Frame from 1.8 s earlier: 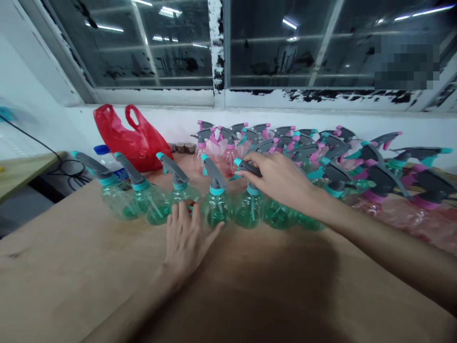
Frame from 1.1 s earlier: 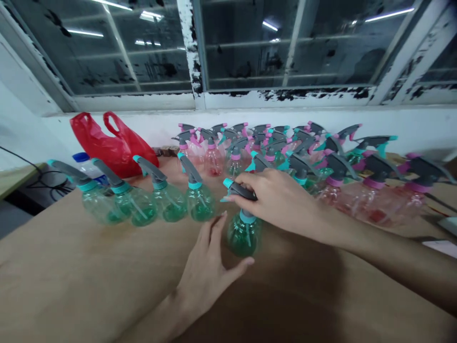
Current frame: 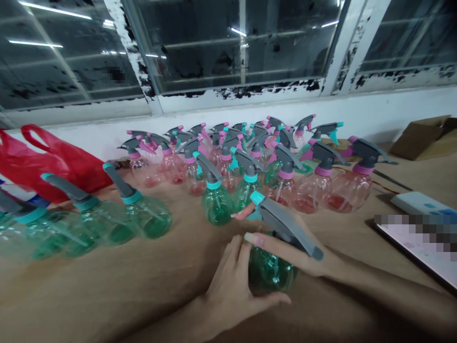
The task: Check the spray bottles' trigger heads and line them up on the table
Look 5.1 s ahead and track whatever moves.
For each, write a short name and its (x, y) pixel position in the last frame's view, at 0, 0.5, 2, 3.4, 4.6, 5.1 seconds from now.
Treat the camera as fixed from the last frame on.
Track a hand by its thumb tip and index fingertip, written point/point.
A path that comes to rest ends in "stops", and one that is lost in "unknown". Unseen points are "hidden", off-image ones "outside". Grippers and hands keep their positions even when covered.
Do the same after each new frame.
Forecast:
green spray bottle with grey and teal trigger head: (272, 258) (274, 236) (274, 235) (273, 236) (275, 237) (276, 238)
left hand: (286, 303)/(258, 234) (254, 280)/(252, 238) (258, 279)/(253, 247) stops
right hand: (251, 242)/(244, 224) (260, 214)/(249, 206) (258, 215)/(255, 207) (259, 215)/(253, 204) (259, 218)/(254, 209) (261, 219)/(255, 208)

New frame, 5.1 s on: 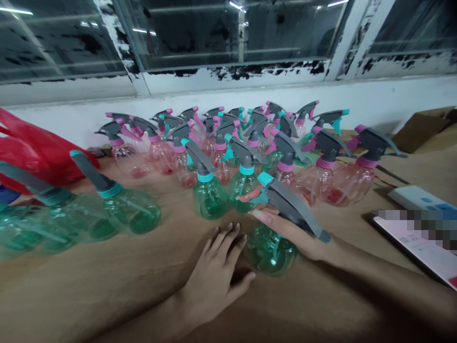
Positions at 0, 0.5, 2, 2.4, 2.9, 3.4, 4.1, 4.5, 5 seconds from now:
green spray bottle with grey and teal trigger head: (273, 239) (274, 239) (282, 241) (282, 239) (281, 238) (280, 237) (279, 236) (283, 236) (283, 234)
right hand: (256, 218)/(250, 205) (256, 219)/(250, 204) (263, 218)/(257, 205) (262, 216)/(256, 206) (263, 216)/(258, 204) (264, 217)/(253, 207) (266, 216)/(257, 204) (268, 211)/(268, 212) (264, 214)/(258, 201)

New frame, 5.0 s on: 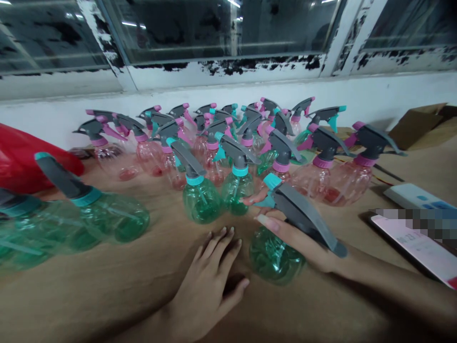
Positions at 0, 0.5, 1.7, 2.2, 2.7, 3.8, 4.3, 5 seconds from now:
green spray bottle with grey and teal trigger head: (278, 246) (279, 247) (279, 246) (279, 246) (282, 245) (230, 260) (154, 261) (157, 205)
green spray bottle with grey and teal trigger head: (200, 194) (200, 194) (200, 194) (200, 194) (200, 194) (200, 194) (200, 194) (194, 201)
left hand: (242, 277)/(242, 242) (242, 277)/(242, 243) (242, 278)/(242, 243) (242, 278)/(242, 244) (242, 278)/(242, 243) (231, 296)/(212, 240) (154, 282)/(135, 251) (159, 230)/(137, 206)
right hand: (258, 223)/(252, 207) (258, 221)/(253, 206) (258, 224)/(254, 207) (260, 223)/(257, 212) (263, 223)/(256, 206) (188, 257)/(185, 218) (65, 305)/(80, 205) (168, 172)/(185, 145)

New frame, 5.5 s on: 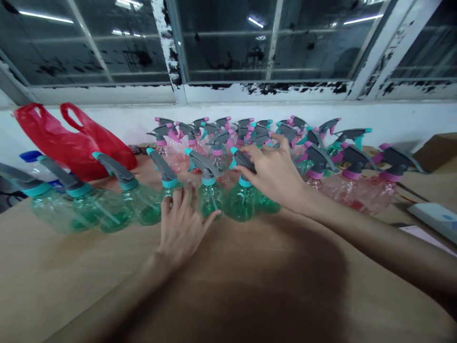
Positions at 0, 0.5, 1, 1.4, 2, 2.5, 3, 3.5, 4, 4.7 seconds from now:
green spray bottle with grey and teal trigger head: (242, 194) (258, 234) (292, 253) (313, 252) (310, 230) (310, 230) (312, 230) (312, 230) (312, 230) (309, 231)
left hand: (217, 208)/(203, 184) (262, 257)/(246, 213) (308, 281)/(292, 231) (334, 286)/(308, 226) (283, 269)/(278, 226) (275, 264)/(273, 227) (277, 263)/(275, 228) (277, 262)/(277, 232) stops
right hand: (240, 165)/(243, 151) (260, 205)/(257, 189) (332, 286)/(306, 207) (323, 232)/(315, 212) (308, 205)/(300, 194) (310, 204)/(305, 200) (311, 205)/(302, 194) (311, 205)/(303, 194) (309, 205)/(302, 194) (299, 207)/(289, 194)

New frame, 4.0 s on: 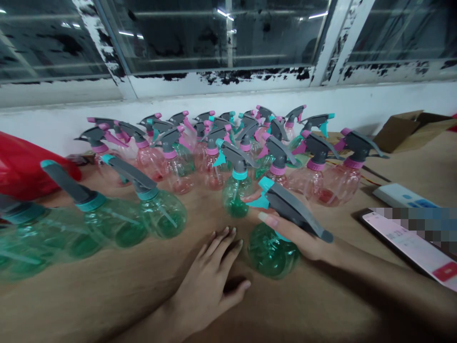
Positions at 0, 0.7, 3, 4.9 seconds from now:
right hand: (261, 219)/(253, 206) (253, 221)/(242, 205) (263, 230)/(246, 207) (263, 227)/(247, 199)

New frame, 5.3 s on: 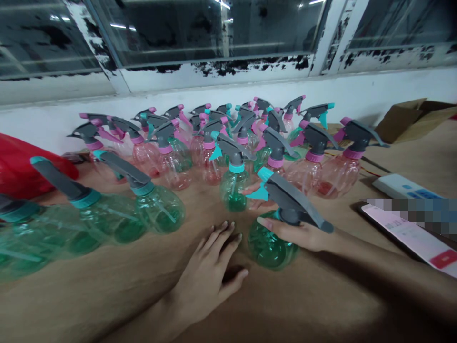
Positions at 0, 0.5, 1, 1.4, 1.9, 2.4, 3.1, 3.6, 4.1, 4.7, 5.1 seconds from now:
green spray bottle with grey and teal trigger head: (273, 234) (275, 235) (276, 235) (276, 236) (276, 235) (276, 235) (276, 236) (276, 234) (275, 239) (220, 243) (205, 226)
left hand: (243, 271)/(241, 238) (244, 270)/(242, 238) (244, 270)/(242, 237) (244, 270)/(243, 238) (243, 270)/(242, 238) (243, 270)/(243, 238) (244, 270)/(242, 237) (243, 269)/(241, 237) (241, 268)/(242, 235) (232, 261)/(209, 221) (214, 251)/(189, 214)

